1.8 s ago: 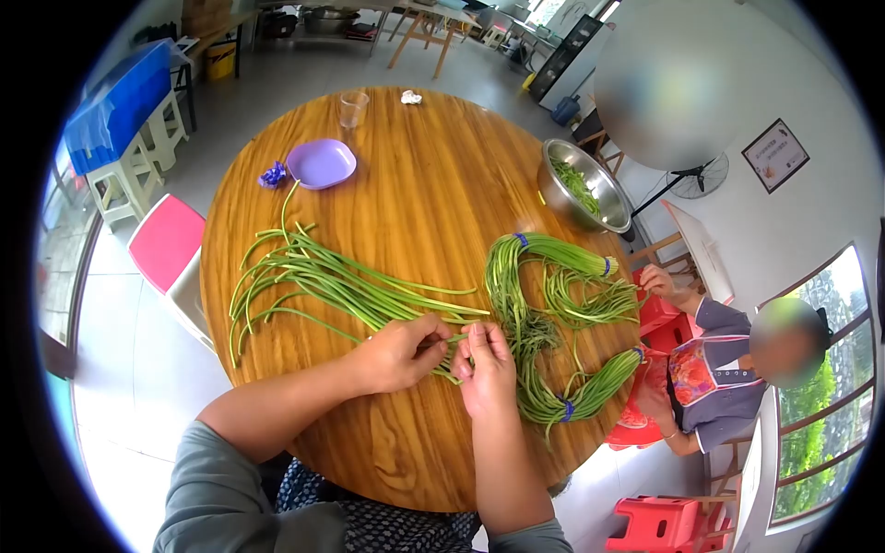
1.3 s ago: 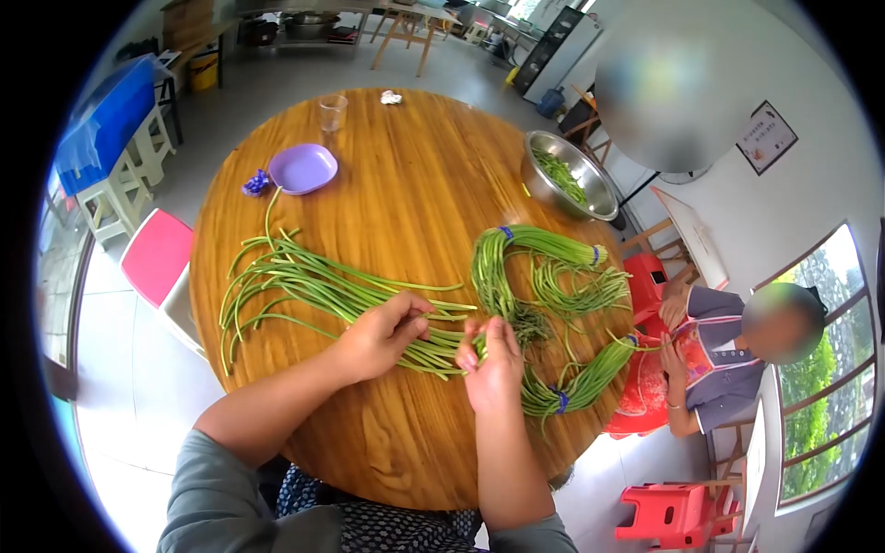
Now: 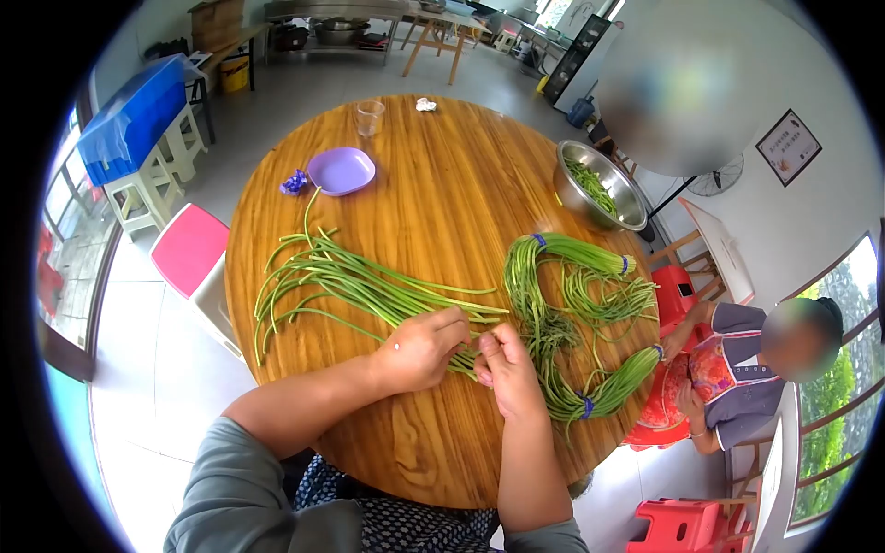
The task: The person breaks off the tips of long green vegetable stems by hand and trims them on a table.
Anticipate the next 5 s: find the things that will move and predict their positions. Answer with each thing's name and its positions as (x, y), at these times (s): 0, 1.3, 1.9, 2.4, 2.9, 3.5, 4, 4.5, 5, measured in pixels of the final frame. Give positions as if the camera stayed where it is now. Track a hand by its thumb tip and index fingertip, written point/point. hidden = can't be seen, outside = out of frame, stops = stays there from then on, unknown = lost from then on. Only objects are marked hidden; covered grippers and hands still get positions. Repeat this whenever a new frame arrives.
long green garlic stem: (473, 336) (442, 317) (449, 305) (475, 317) (469, 339) (469, 325) (454, 326) (473, 333) (442, 286)
left hand: (456, 345)/(463, 341) (452, 323)/(453, 315) (445, 315)/(457, 307) (457, 340)/(470, 309) (460, 348)/(461, 337) (460, 329)/(463, 322) (462, 333)/(461, 324) (463, 336)/(465, 325) (437, 285)/(438, 278)
right hand: (486, 333)/(486, 347) (670, 395)/(662, 398) (685, 448)/(677, 451) (482, 324)/(478, 336) (481, 329)/(480, 337) (472, 334)/(473, 332) (523, 320)/(524, 316) (499, 333)/(495, 336) (498, 335)/(495, 340)

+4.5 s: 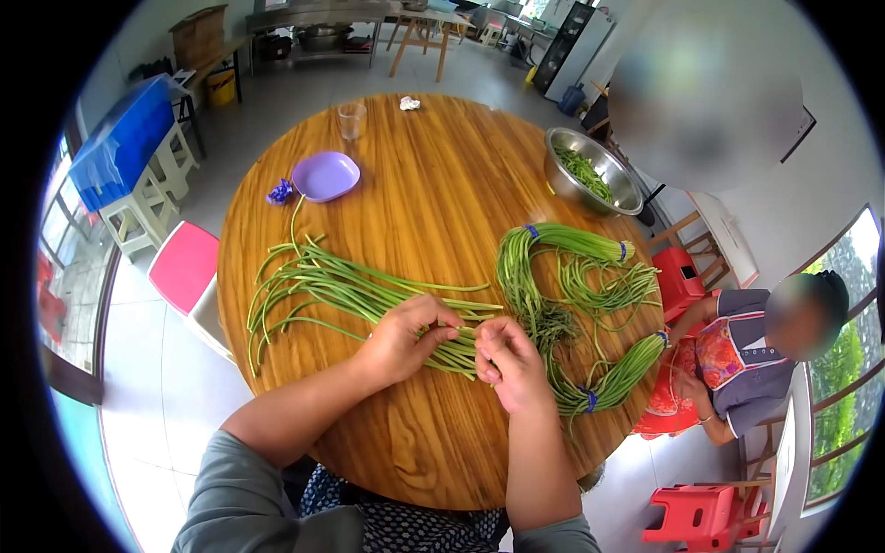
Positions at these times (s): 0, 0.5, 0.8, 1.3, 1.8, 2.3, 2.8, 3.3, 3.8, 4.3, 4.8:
long green garlic stem: (463, 332) (428, 286) (420, 285) (432, 290) (464, 370) hidden hidden hidden hidden hidden hidden
long green garlic stem: (340, 330) (340, 330) (340, 330) (340, 330) (340, 330) (340, 330) (340, 330) (340, 330) (340, 330) (365, 328) (365, 338)
handful of short green stem pieces: hidden hidden (629, 383) (582, 391) (534, 398) (499, 381) (626, 180) hidden hidden hidden hidden
left hand: (454, 335)/(454, 325) (423, 285)/(424, 278) (418, 285)/(419, 279) (426, 292)/(431, 288) (461, 357)/(464, 349) (458, 341)/(463, 320) (451, 323)/(454, 304) (433, 330)/(437, 319) (446, 370)/(450, 356) (457, 353)/(454, 345) (457, 350)/(455, 344)
right hand: (490, 331)/(487, 334) (489, 333)/(487, 338) (647, 356)/(640, 359) (699, 442)/(688, 451) (564, 368)/(543, 369) (542, 345)/(508, 343) (660, 179)/(643, 190) (545, 311)/(541, 299) (512, 341)/(508, 327) (514, 338)/(504, 331) (479, 349)/(476, 344)

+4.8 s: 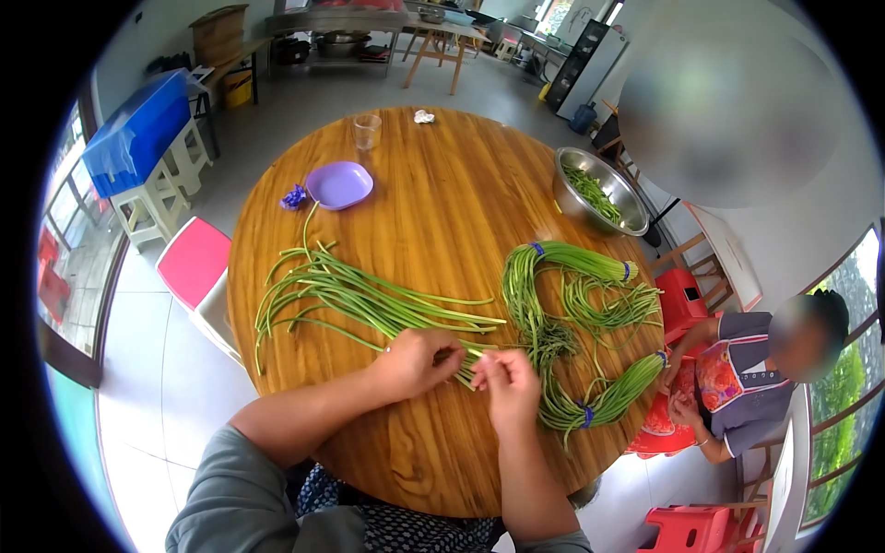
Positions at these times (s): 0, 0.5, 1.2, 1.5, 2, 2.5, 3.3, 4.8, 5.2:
long green garlic stem: (371, 344) (374, 338) (370, 336) (373, 341) (337, 335) (365, 339) (364, 339) (355, 361) (354, 362)
left hand: (459, 360)/(457, 354) (463, 361)/(464, 353) (465, 359)/(465, 350) (466, 365)/(468, 354) (429, 303)/(434, 291) (441, 341)/(454, 326) (457, 359)/(454, 353) (452, 347)/(448, 345) (455, 350)/(461, 329)
right hand: (480, 361)/(478, 355) (474, 366)/(478, 356) (522, 357)/(526, 342) (483, 365)/(483, 363) (582, 386)/(586, 382) (681, 463)/(687, 457) (484, 343)/(479, 343) (442, 366)/(448, 363) (490, 340)/(482, 342)

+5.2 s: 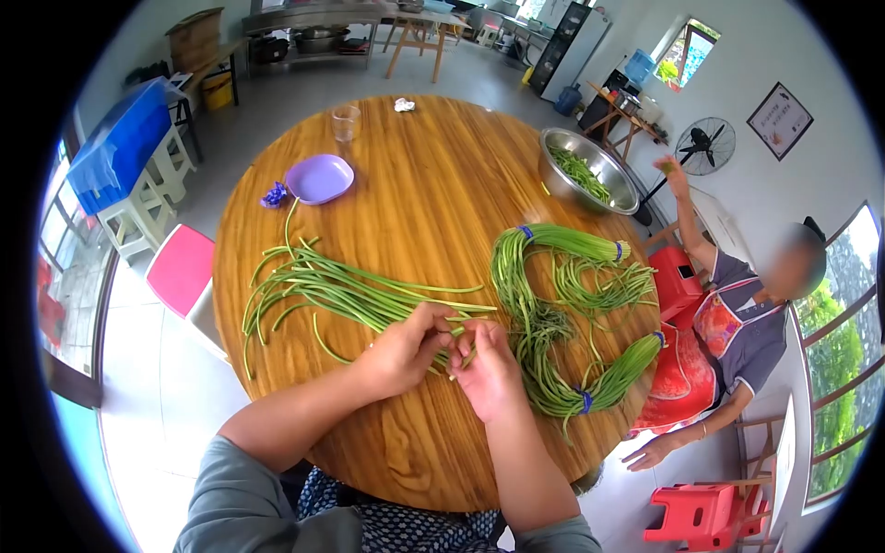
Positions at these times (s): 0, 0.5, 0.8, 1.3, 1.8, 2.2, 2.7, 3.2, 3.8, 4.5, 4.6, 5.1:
long green garlic stem: (342, 359) (347, 358) (347, 357) (457, 353) (413, 292) (453, 335) (398, 277) (420, 294) (454, 344) (432, 351) (438, 355) (462, 341)
handful of short green stem pieces: (466, 359) (472, 355) (477, 354) (486, 351) (475, 368) (475, 373) hidden hidden hidden hidden hidden hidden
left hand: (444, 341)/(450, 319) (448, 355)/(447, 345) (447, 340)/(447, 339) (450, 369)/(447, 367) (421, 306)/(418, 300) (443, 337)/(440, 328) (401, 273)/(405, 270) (429, 312)/(427, 300) (449, 355)/(453, 350) (449, 359)/(446, 352) (444, 345)/(445, 339) (445, 358)/(449, 338)
right hand: (480, 329)/(472, 331) (482, 327)/(474, 331) (467, 335)/(467, 340) (468, 336)/(476, 338) (471, 341)/(465, 339) (474, 341)/(469, 345) (547, 339)/(545, 345) (682, 441)/(683, 442) (565, 368)/(556, 359) (436, 361)/(444, 365) (451, 353)/(455, 359) (478, 335)/(474, 338)

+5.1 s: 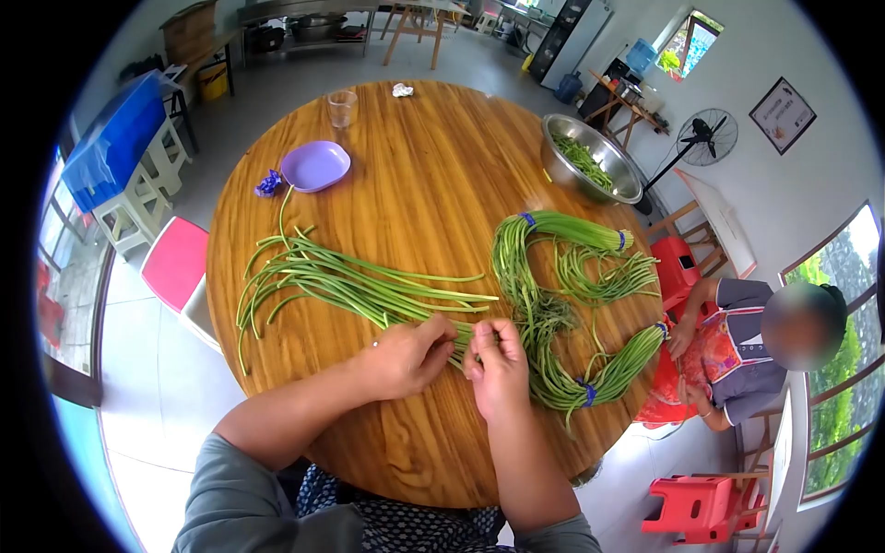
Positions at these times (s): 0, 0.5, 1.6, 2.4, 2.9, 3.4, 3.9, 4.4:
long green garlic stem: (463, 333) (459, 317) (465, 342) (458, 327) (442, 325) (425, 285) (461, 334) (465, 332)
handful of short green stem pieces: hidden (478, 352) hidden (485, 353) (559, 384) (621, 406) (667, 421) hidden
left hand: (446, 351)/(450, 330) (443, 321)/(445, 307) (458, 346)/(454, 340) (445, 326)/(443, 314) (438, 307)/(439, 305) (416, 281)/(430, 285) (454, 338)/(463, 331) (452, 347)/(454, 340)
right hand: (480, 327)/(475, 330) (486, 330)/(481, 333) (475, 346)/(482, 343) (498, 332)/(479, 336) (466, 348)/(463, 351) (674, 383)/(666, 386) (657, 404)/(650, 402) (481, 322)/(483, 328)

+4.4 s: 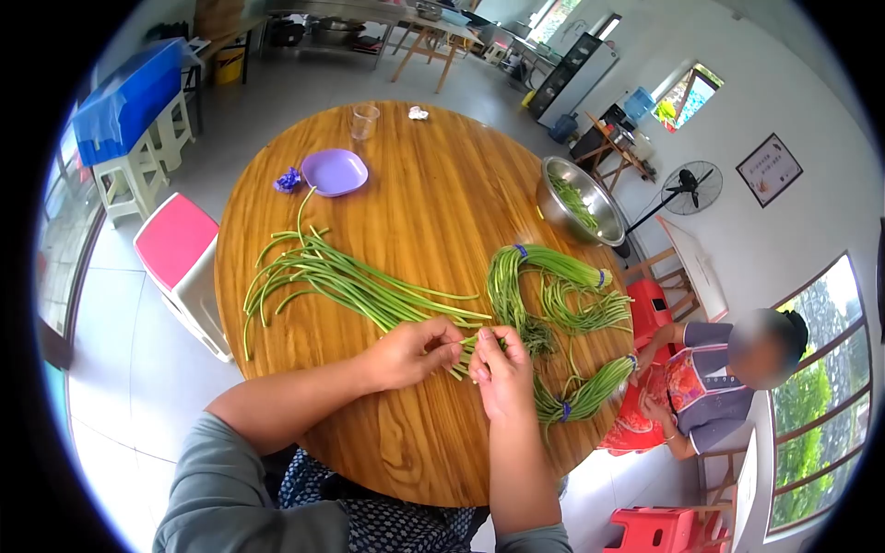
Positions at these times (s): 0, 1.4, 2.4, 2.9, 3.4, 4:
long green garlic stem: (469, 340) (464, 331) (443, 309) (484, 373) hidden hidden
handful of short green stem pieces: hidden (482, 373) (650, 474) (504, 417) (513, 384) (487, 380)
left hand: (456, 353)/(457, 347) (451, 329)/(449, 325) (439, 310)/(443, 310) (465, 380)/(465, 366) (468, 387)/(475, 355) (471, 395)/(483, 354)
right hand: (484, 333)/(484, 339) (484, 345)/(478, 341) (643, 468)/(650, 454) (515, 386)/(508, 381) (526, 366)/(515, 367) (503, 361)/(496, 358)

